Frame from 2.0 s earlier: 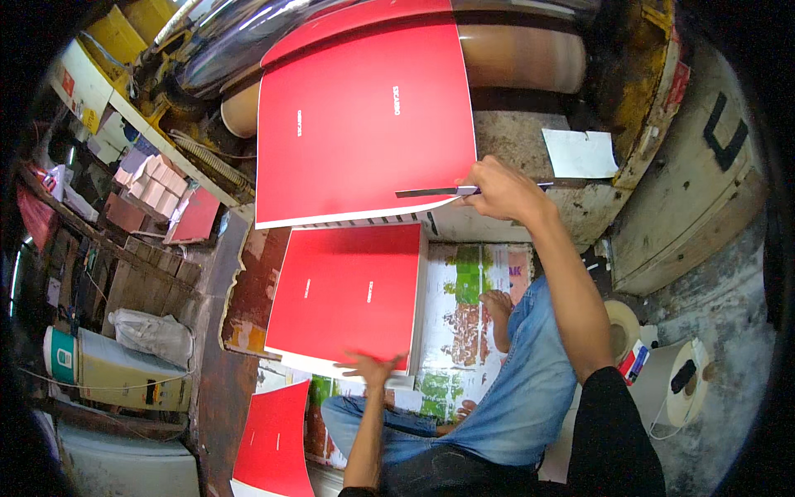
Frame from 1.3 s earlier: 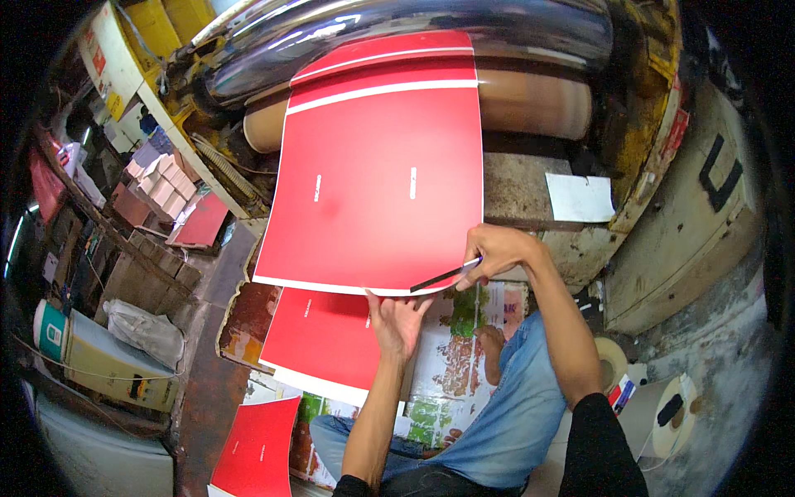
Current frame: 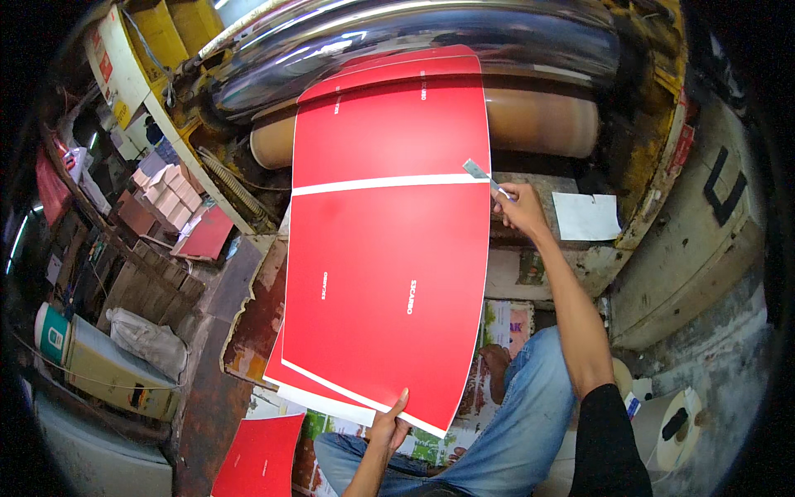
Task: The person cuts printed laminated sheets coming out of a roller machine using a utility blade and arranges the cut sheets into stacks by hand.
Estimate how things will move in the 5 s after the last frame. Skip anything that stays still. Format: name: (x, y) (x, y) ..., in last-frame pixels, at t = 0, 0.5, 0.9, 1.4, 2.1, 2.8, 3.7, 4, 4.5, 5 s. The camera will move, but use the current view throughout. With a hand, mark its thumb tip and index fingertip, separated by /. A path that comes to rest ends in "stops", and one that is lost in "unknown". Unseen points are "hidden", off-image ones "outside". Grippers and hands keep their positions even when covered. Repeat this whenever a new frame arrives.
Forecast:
utility blade with purple handle: (492, 185) (472, 194) (475, 227) (471, 267) (464, 302) (505, 160) (480, 199) (468, 212) (467, 240) (461, 283)
red laminated sheet: (378, 293) (353, 334) (336, 359) (340, 344) (334, 383) (334, 383) (334, 383) (334, 383) hidden hidden
red laminated sheet: (388, 132) (375, 143) (374, 172) (385, 172) (387, 218) (380, 265) (346, 328) (328, 373) (343, 352) (359, 362)
red laminated sheet: hidden hidden hidden hidden (394, 90) (394, 90) (363, 147) (362, 176) (358, 231) (406, 241)
left hand: (403, 393)/(404, 381) (387, 438)/(379, 424) (358, 419)/(352, 415) (377, 419)/(358, 425) (429, 312)/(425, 303) (414, 365)/(418, 359) (387, 426)/(383, 414) (344, 438)/(344, 433) (374, 391)/(347, 398) (407, 396)/(366, 376)
right hand: (493, 190)/(491, 191) (497, 205)/(472, 187) (493, 231)/(469, 220) (483, 269)/(468, 263) (474, 323)/(480, 313) (507, 155)/(502, 153) (499, 199)/(474, 182) (488, 211)/(470, 205) (492, 246)/(475, 235) (480, 276)/(474, 272)

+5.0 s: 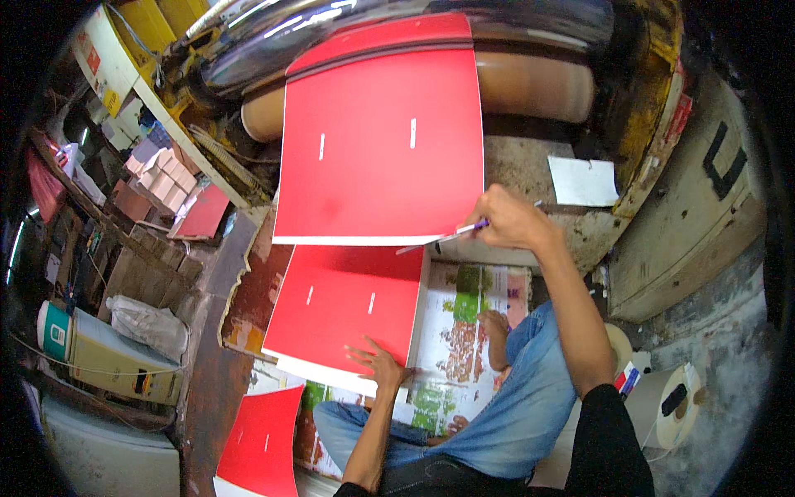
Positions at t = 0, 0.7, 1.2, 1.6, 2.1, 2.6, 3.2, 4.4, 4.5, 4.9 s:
utility blade with purple handle: (455, 234) (479, 172) (515, 120) (498, 109) (512, 116) (491, 138) (467, 168) (534, 156) (550, 160) (502, 110)
red laminated sheet: (375, 147) (383, 155) (381, 181) (377, 209) (371, 252) (345, 307) (337, 304) (311, 335) stops
red laminated sheet: hidden (392, 35) (392, 35) (392, 35) (378, 60) (366, 94) (325, 141) (358, 177) (358, 183) (367, 204)
left hand: (403, 358)/(361, 338) (428, 270)/(428, 262) (422, 303)/(423, 292) (415, 334)/(421, 324) (406, 373)/(405, 360) (347, 427)/(346, 409) (356, 361)/(359, 370) (413, 284)/(412, 274) (411, 290)/(412, 281) (405, 326)/(411, 317)
right hand: (475, 226)/(468, 222) (482, 179)/(475, 173) (515, 119)/(515, 118) (505, 115)/(503, 116) (482, 119)/(487, 127) (469, 159)/(476, 157) (450, 198)/(462, 204) (533, 157)/(518, 167) (550, 146)/(535, 154) (509, 109)/(503, 108)

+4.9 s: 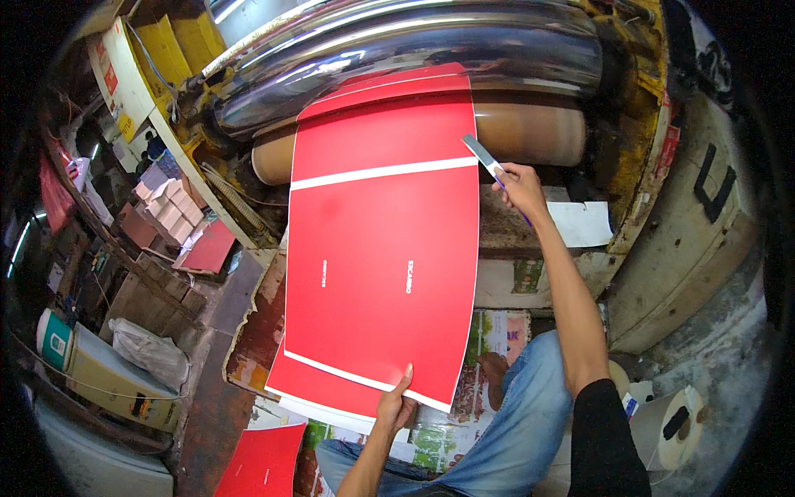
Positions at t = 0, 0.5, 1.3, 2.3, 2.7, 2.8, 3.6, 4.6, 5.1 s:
utility blade with purple handle: (494, 170) (491, 172) (455, 224) (443, 268) (446, 292) (442, 302) (492, 163) (500, 275) (495, 232)
red laminated sheet: (378, 277) (374, 300) (333, 361) (358, 343) stops
red laminated sheet: (383, 134) (383, 134) (372, 182) (385, 216) (388, 215) (383, 218) (382, 260) (378, 331) (371, 362)
red laminated sheet: hidden hidden hidden hidden hidden hidden (389, 131) (389, 131) (382, 178)
left hand: (406, 371)/(411, 363) (399, 398)/(403, 390) (359, 433)/(359, 429) (405, 406)/(357, 388) (377, 307)/(415, 287) (413, 299)/(426, 294) (413, 357)/(421, 352) (389, 428)/(394, 418) (371, 466)/(374, 455)
right hand: (500, 170)/(495, 168) (495, 193)/(489, 176) (473, 225)/(457, 220) (457, 279)/(468, 269) (462, 305)/(463, 292) (463, 312)/(460, 302) (497, 167)/(493, 168) (491, 261)/(495, 268) (468, 234)/(474, 240)

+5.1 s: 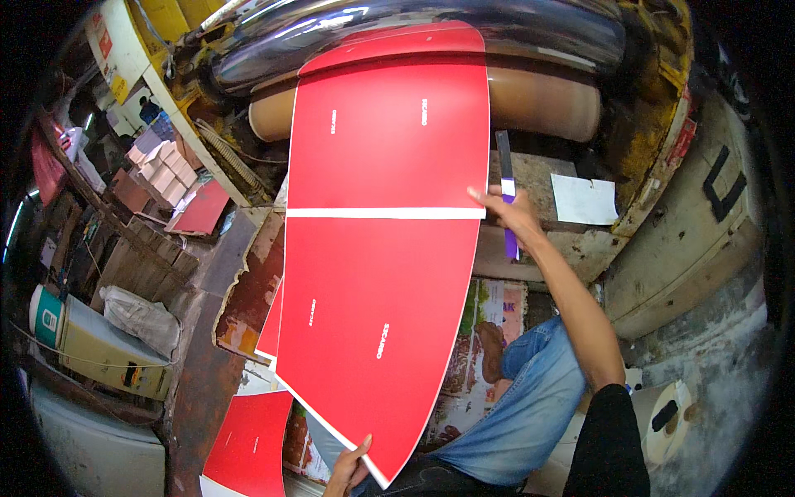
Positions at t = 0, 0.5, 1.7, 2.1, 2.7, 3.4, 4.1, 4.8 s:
utility blade with purple handle: (508, 194) (479, 245) (431, 424) (529, 270) (501, 177) (490, 182) (472, 213) (480, 247)
red laminated sheet: (368, 328) (309, 363) (302, 355) (302, 355) hidden hidden hidden hidden
red laminated sheet: (388, 130) (338, 174) (239, 323) (308, 273) (357, 285) (354, 321) (356, 306) (354, 323)
red laminated sheet: hidden hidden (375, 100) (375, 100) (375, 100) (388, 121) (390, 142) (386, 175)
left hand: (366, 440)/(368, 428) (318, 442)/(322, 433) (334, 383)/(349, 360) (366, 365)/(370, 352) (370, 395)/(372, 378) (356, 412)/(361, 409) (356, 369)/(356, 377) (438, 270)/(436, 261)
right hand: (480, 194)/(485, 201) (451, 258)/(469, 257) (400, 390)/(412, 393) (522, 253)/(518, 248) (495, 173)/(494, 169) (493, 185)/(476, 170) (487, 221)/(480, 213) (492, 263)/(487, 256)

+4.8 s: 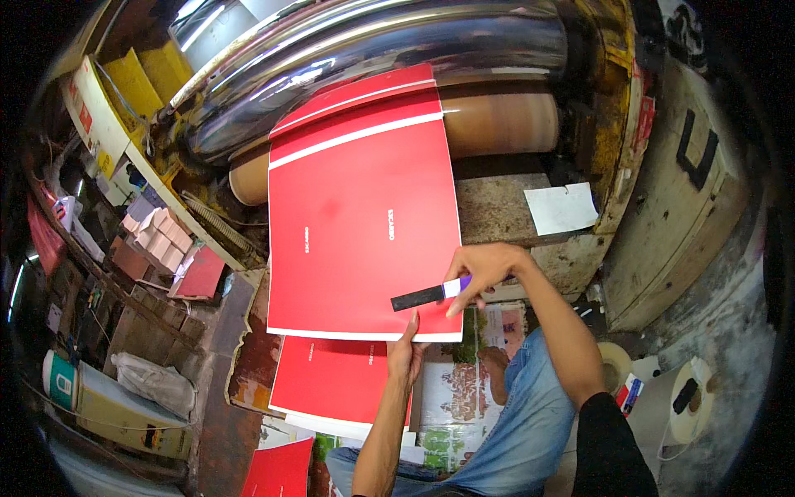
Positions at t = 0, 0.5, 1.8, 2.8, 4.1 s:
utility blade with purple handle: (442, 292) (482, 181) (434, 219) (429, 278) (480, 195)
red laminated sheet: (358, 231) (357, 263) (338, 376) (344, 357) (344, 357)
red laminated sheet: hidden (358, 134) (338, 182) (361, 223) (358, 275)
left hand: (414, 315)/(413, 306) (408, 356)/(412, 348) (360, 464)/(358, 454) (411, 414)/(359, 399) (396, 365)/(403, 358)
right hand: (454, 306)/(451, 299) (479, 168)/(475, 163) (447, 218)/(424, 211) (441, 280)/(430, 276) (475, 180)/(472, 184)

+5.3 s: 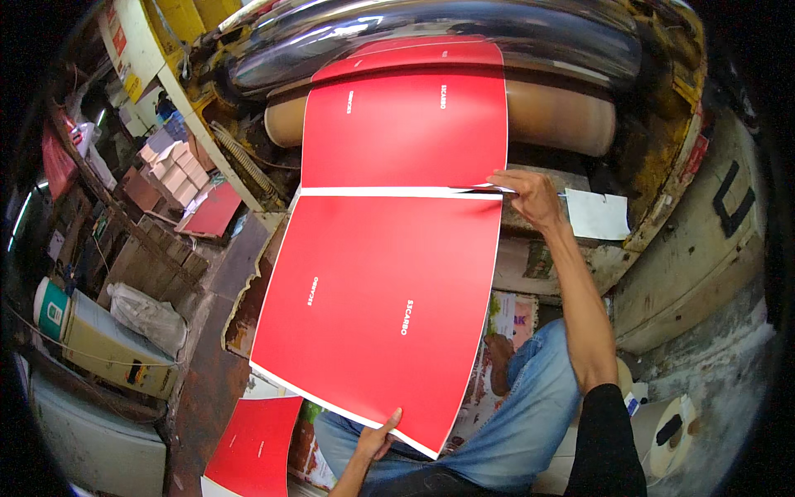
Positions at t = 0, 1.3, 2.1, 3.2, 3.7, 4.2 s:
utility blade with purple handle: (494, 189) (471, 252) (500, 199) (551, 195) hidden hidden
red laminated sheet: (373, 308) (347, 324) (329, 357) stops
red laminated sheet: (402, 127) (404, 179) (384, 226) (368, 313) (214, 494) outside
red laminated sheet: hidden hidden (410, 91) (417, 124) (375, 186) (332, 259)
left hand: (398, 418)/(393, 413) (358, 384)/(359, 388) (428, 333)/(428, 333) (395, 425)/(395, 418) outside outside
right hand: (516, 194)/(492, 179) (486, 254)/(475, 248) (494, 198)/(487, 194) (534, 195)/(530, 174) unknown

